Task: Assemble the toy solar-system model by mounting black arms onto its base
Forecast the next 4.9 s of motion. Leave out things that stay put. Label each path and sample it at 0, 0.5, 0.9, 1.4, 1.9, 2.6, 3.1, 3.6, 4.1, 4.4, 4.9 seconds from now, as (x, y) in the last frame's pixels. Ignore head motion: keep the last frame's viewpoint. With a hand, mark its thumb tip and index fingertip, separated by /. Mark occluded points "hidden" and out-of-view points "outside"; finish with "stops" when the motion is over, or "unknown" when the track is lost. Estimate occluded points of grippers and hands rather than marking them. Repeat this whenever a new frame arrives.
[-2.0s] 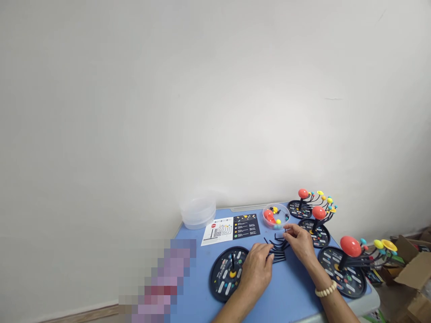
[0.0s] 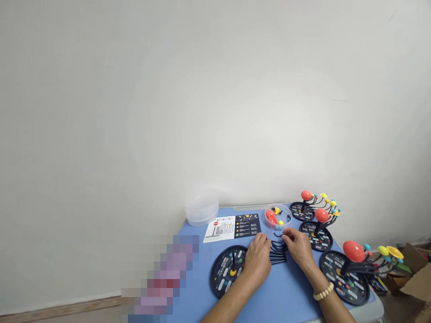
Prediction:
short curved black arm: hidden hidden hidden (276, 237) (278, 234) (280, 228) (279, 231) (279, 237) (278, 240) stops
right hand: (284, 236)/(281, 234) (288, 233)/(283, 233) (286, 238)/(282, 236) (280, 239)/(278, 245) (282, 236)/(276, 238) (281, 229)/(282, 229) (281, 231)/(280, 228) (286, 235)/(281, 233) (285, 234)/(282, 235) (286, 232)/(285, 238) (286, 236)/(285, 242)

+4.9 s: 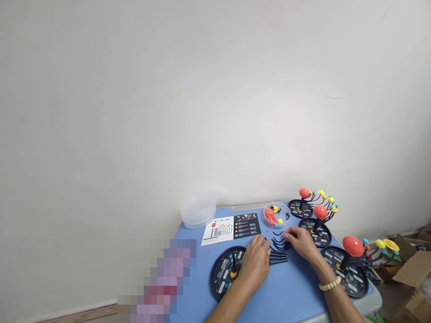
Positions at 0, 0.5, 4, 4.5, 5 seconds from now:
right hand: (286, 234)/(285, 240) (287, 234)/(284, 237) (292, 225)/(288, 220) (292, 225)/(288, 220) (288, 211)/(282, 210)

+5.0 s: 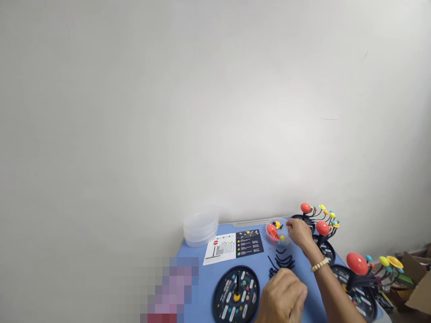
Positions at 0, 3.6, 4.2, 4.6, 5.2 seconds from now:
straight black arm with ring end: (283, 281) (283, 281) (282, 282) (281, 283) (285, 296)
right hand: (291, 226)/(285, 225) (283, 222)/(278, 225) (292, 285)/(281, 282) (291, 286)/(279, 287) (290, 292)/(287, 299)

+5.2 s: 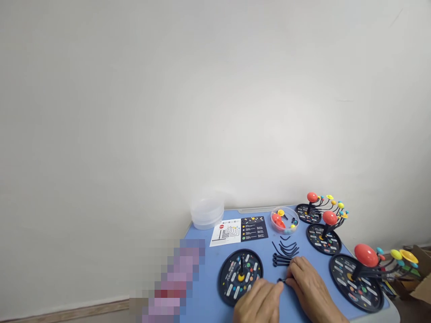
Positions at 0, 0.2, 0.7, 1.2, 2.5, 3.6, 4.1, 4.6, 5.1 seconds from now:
straight black arm with ring end: (287, 281) (285, 274) (249, 254) (249, 255) (247, 261) (250, 272) stops
straight black arm with ring end: (283, 265) (283, 265) (283, 265) (283, 265) (283, 265) (283, 265) (282, 266) (271, 258) (249, 259)
right hand: (292, 278)/(289, 284) (288, 272)/(285, 279) (254, 253)/(244, 257) (255, 253)/(249, 263) (251, 258)/(244, 265) (291, 247)/(284, 249) (290, 264)/(284, 270) (276, 259)/(272, 264) (254, 255)/(249, 262)

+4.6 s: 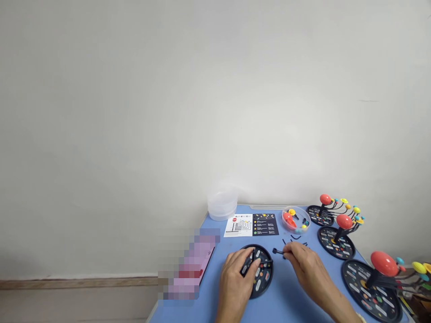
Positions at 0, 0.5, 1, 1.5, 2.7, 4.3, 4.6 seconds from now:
straight black arm with ring end: (283, 253) (262, 252) (261, 250) (265, 242) (297, 271) stops
left hand: (254, 259)/(254, 250) (252, 257)/(254, 250) (251, 256)/(254, 250) (252, 257)/(253, 252) (255, 264)/(252, 248) (268, 273)/(275, 275) (271, 277)/(278, 283)
right hand: (287, 255)/(283, 259) (267, 249)/(261, 255) (265, 246)/(258, 255) (270, 243)/(262, 246) (299, 244)/(295, 251) unknown

